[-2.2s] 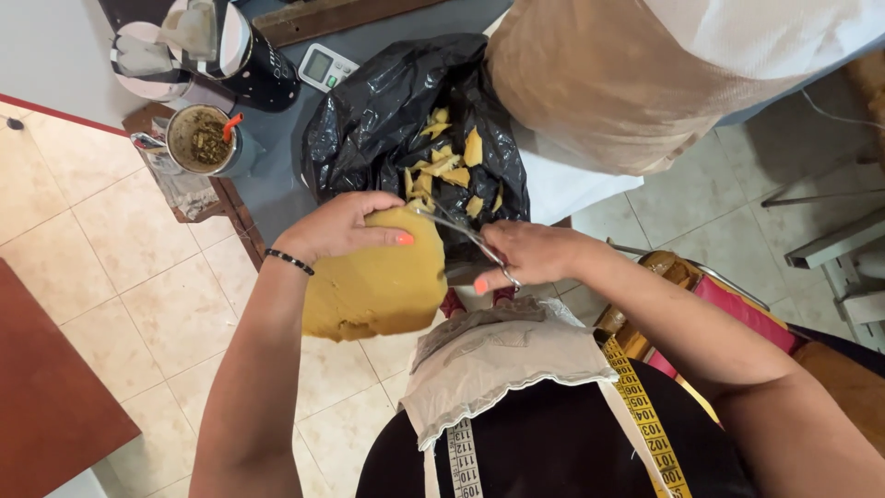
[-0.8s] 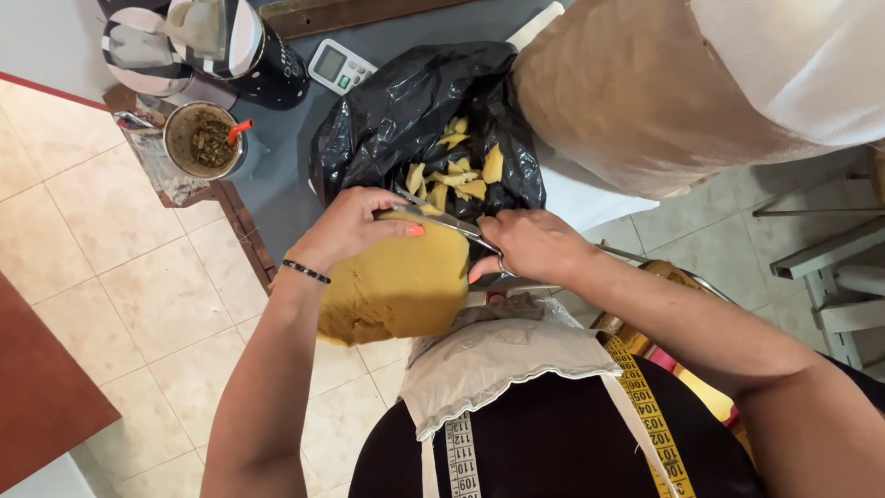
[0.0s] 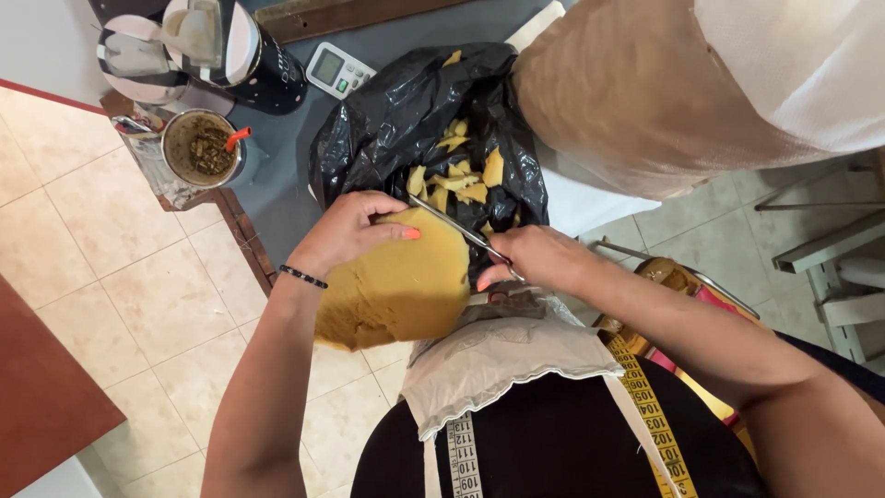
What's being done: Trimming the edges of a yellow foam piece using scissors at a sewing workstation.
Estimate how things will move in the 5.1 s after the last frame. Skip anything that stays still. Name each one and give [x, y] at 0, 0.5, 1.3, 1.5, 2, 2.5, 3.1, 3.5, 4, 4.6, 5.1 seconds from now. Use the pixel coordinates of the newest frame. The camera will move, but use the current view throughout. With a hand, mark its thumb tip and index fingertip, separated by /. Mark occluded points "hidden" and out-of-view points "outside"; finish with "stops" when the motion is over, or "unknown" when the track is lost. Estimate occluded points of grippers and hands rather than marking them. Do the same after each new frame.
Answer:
large yellow foam piece: [394, 281] [395, 280] [372, 302] [393, 234] [355, 239] [377, 277] [388, 260] [368, 270] [374, 279] stops
metal scissors: [469, 235] [466, 230] [535, 221] [544, 189] [502, 229] [493, 261] [491, 242] [500, 275] [507, 272] [491, 258] [492, 266]
left hand: [413, 240]/[415, 221] [410, 240]/[391, 195] [442, 408]/[457, 397] [481, 358]/[480, 357] [360, 324]/[335, 285] [321, 283]/[324, 284] [327, 265]/[326, 270] [303, 268]/[298, 277] [314, 266]/[308, 280] [325, 262]/[319, 275] [319, 261]/[316, 277]
right hand: [483, 287]/[506, 267] [483, 286]/[501, 230] [564, 272]/[484, 278] [498, 267]/[466, 234] [463, 314]/[458, 284] [497, 329]/[504, 281] [481, 293]/[505, 291] [502, 324]/[513, 301] [506, 326]/[519, 303] [486, 301]/[509, 295] [490, 325]/[507, 290]

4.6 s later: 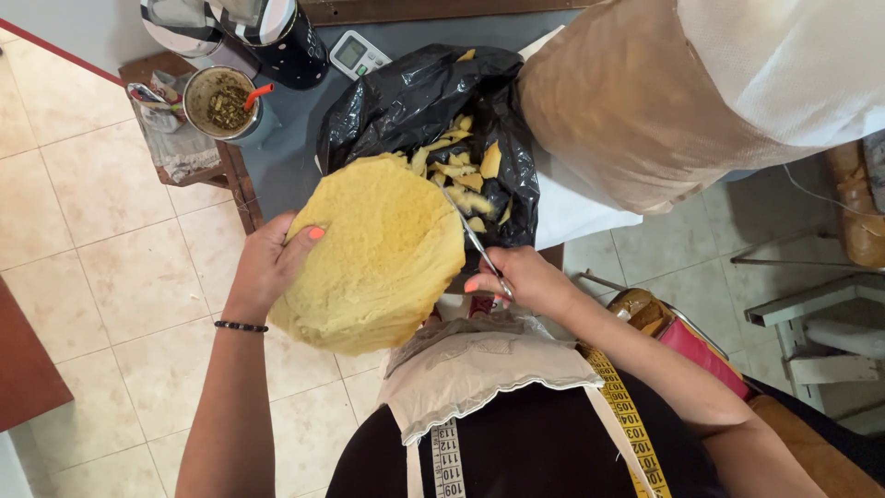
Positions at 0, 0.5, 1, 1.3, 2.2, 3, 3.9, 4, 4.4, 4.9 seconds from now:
large yellow foam piece: [369, 253] [368, 256] [366, 252] [362, 255] [374, 268] [379, 282] [368, 275] [368, 274] [384, 282] [377, 249]
metal scissors: [477, 243] [477, 250] [473, 237] [480, 257] [477, 242] [470, 244] [483, 239] [485, 241] [459, 242] [456, 231]
left hand: [318, 227]/[309, 242] [312, 226]/[306, 243] [311, 226]/[304, 242] [310, 229]/[304, 244] [339, 238]/[327, 245] [359, 240]/[348, 242] [356, 235]/[346, 236] [354, 238]/[347, 234] [385, 232]/[379, 225] [399, 203]/[394, 185]
right hand: [467, 283]/[490, 282] [470, 304]/[489, 278] [464, 287]/[489, 284] [476, 303]/[495, 283] [477, 296]/[496, 270] [467, 302]/[488, 255] [481, 286]/[502, 274] [484, 295]/[505, 270] [456, 297]/[483, 255] [454, 276]/[481, 269]

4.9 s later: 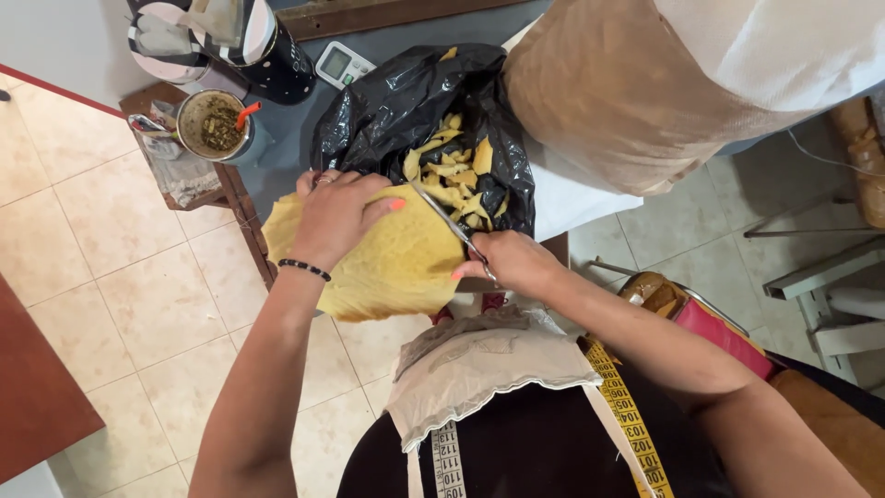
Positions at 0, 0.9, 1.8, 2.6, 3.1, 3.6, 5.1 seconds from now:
large yellow foam piece: [378, 253] [378, 255] [374, 250] [351, 255] [381, 286] [391, 275] [376, 262]
metal scissors: [455, 228] [457, 229] [456, 234] [450, 247] [451, 241] [452, 232] [453, 221]
left hand: [396, 206]/[389, 188] [412, 207]/[407, 200] [411, 215]/[400, 171] [407, 259]/[389, 211] [403, 253]/[395, 218] [424, 227]/[420, 212] [399, 220]/[402, 207]
right hand: [456, 273]/[483, 264] [458, 274]/[486, 260] [450, 283]/[484, 268] [451, 289]/[476, 281] [455, 308]/[470, 247] [452, 278]/[475, 259] [450, 275]/[474, 265]

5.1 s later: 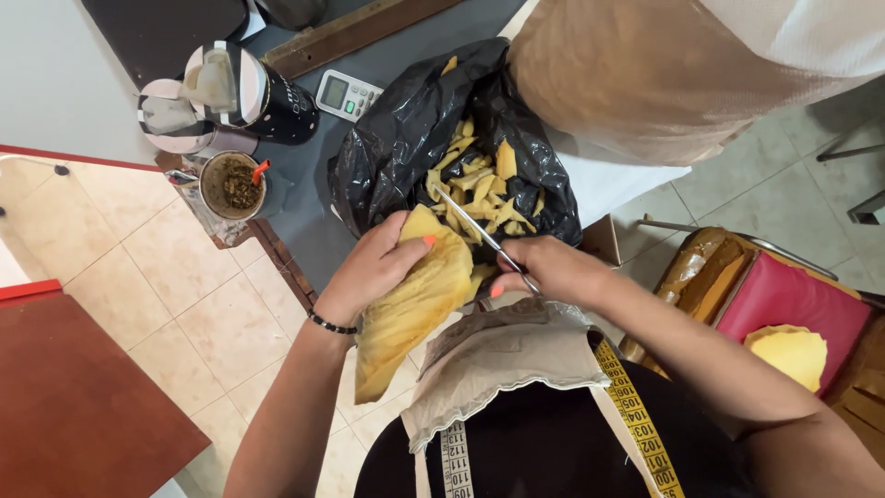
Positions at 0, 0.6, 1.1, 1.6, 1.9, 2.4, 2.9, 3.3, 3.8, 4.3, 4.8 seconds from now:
large yellow foam piece: [413, 295] [418, 308] [401, 313] [403, 319] [404, 324] [406, 310] [403, 304] [327, 316] [340, 270] stops
metal scissors: [484, 235] [475, 256] [490, 259] [476, 263] [473, 262] [480, 254] [478, 249] [560, 208] [677, 475] [627, 322] [645, 219]
left hand: [428, 252]/[429, 233] [451, 252]/[452, 243] [451, 270]/[457, 253] [455, 274]/[458, 260] [454, 276]/[454, 274] [460, 262]/[463, 259] [454, 251]/[453, 252] [345, 269]/[334, 234] [481, 303]/[456, 295] [468, 298]/[465, 295] [424, 243]/[402, 219]
right hand: [491, 292]/[514, 275] [484, 304]/[511, 287] [508, 327]/[511, 275] [494, 318]/[520, 289] [491, 323]/[500, 271] [495, 304]/[518, 281] [492, 299]/[518, 278] [554, 274]/[550, 252] [729, 345]/[691, 333] [692, 341]/[699, 300] [607, 284]/[625, 265]

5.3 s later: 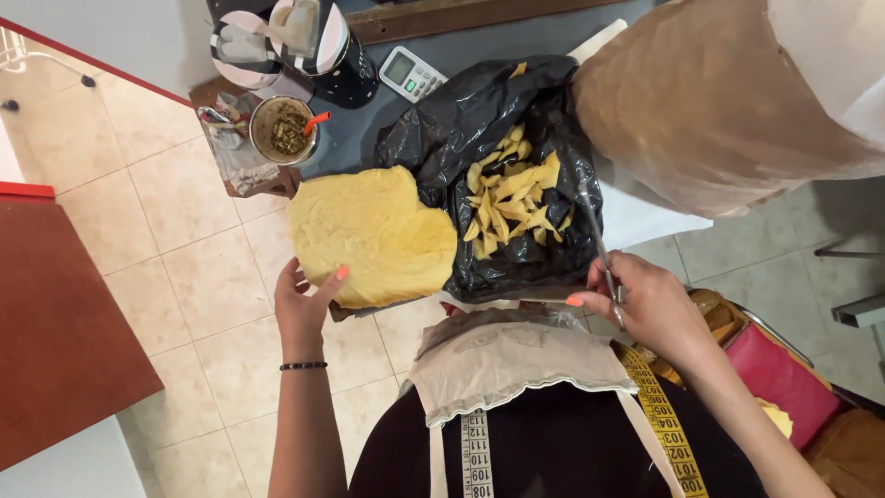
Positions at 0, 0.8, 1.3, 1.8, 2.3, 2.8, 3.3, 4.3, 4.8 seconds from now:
large yellow foam piece: [371, 238] [385, 238] [404, 233] [405, 244] [407, 247] [404, 243] [412, 251] [418, 262] [417, 260]
metal scissors: [602, 253] [543, 266] [530, 246] [547, 254] [527, 261] [542, 254] [526, 261] [523, 265] [533, 264]
left hand: [348, 269]/[297, 259] [342, 285]/[327, 243] [364, 277]/[345, 236] [366, 280]/[354, 240] [375, 287]/[359, 243] [367, 284]/[358, 245] [383, 286]/[364, 242] [390, 293]/[370, 248] [383, 294]/[362, 249]
right hand: [575, 301]/[593, 286] [546, 335]/[546, 279] [525, 312]/[557, 284] [536, 304]/[560, 297] [524, 325]/[547, 297] [539, 310]/[554, 302] [527, 332]/[553, 296] [525, 333]/[550, 295] [529, 321]/[555, 311]

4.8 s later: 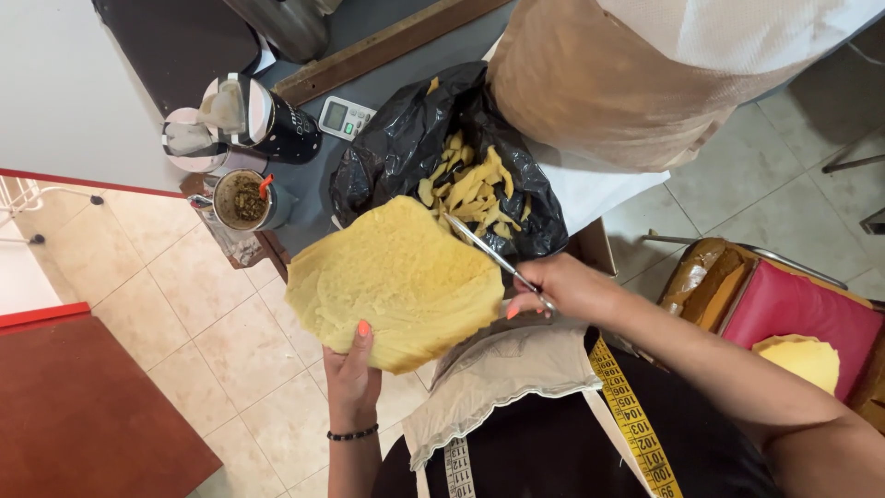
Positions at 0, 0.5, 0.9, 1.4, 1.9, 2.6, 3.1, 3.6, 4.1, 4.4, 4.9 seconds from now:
large yellow foam piece: [394, 285] [404, 298] [405, 294] [407, 302] [404, 297] [411, 298] [392, 271] [396, 236] [395, 260] [395, 259] [387, 275]
metal scissors: [501, 260] [487, 250] [486, 251] [490, 253] [490, 247] [486, 252] [497, 220] [502, 218] [488, 260] [485, 255] [498, 257]
left hand: [364, 325]/[339, 289] [379, 332]/[359, 294] [377, 326]/[352, 284] [379, 329]/[367, 292] [370, 324]/[341, 280] [381, 321]/[353, 277] [391, 329]/[396, 336] [399, 331]/[364, 290] [368, 318]/[346, 288] [373, 318]/[357, 291] [361, 326]/[345, 301]
right hand: [509, 315]/[534, 299] [496, 312]/[515, 256] [494, 304]/[523, 275] [505, 314]/[509, 253] [504, 300]/[525, 275] [497, 301]/[520, 276] [507, 260]/[500, 279] [476, 280]/[496, 270] [491, 317]/[500, 282] [482, 304]/[508, 294] [499, 305]/[516, 292]

